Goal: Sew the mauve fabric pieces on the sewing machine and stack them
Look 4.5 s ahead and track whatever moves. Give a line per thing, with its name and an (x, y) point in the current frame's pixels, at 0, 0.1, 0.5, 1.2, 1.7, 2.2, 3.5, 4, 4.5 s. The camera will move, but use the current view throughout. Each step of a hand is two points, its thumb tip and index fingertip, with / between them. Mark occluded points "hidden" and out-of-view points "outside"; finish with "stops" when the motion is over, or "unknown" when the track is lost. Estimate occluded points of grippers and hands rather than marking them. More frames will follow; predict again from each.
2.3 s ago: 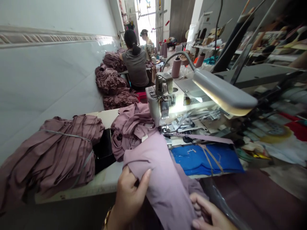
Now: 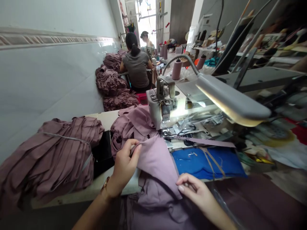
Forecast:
mauve fabric garment piece: (157, 161) (158, 160) (150, 144) (140, 122) (141, 158) (158, 178) hidden (161, 185) (157, 179)
left hand: (139, 147)/(139, 146) (139, 142)/(140, 141) (137, 122)/(138, 121) (127, 101)/(129, 97) (116, 156)/(121, 148) (158, 151)/(166, 145) (133, 167)/(140, 194) (163, 170)/(167, 178) (154, 168)/(157, 169)
right hand: (178, 185)/(179, 184) (177, 181)/(177, 181) (171, 163)/(169, 160) (168, 149)/(163, 141) (148, 166)/(143, 162) (176, 175)/(172, 173) unknown

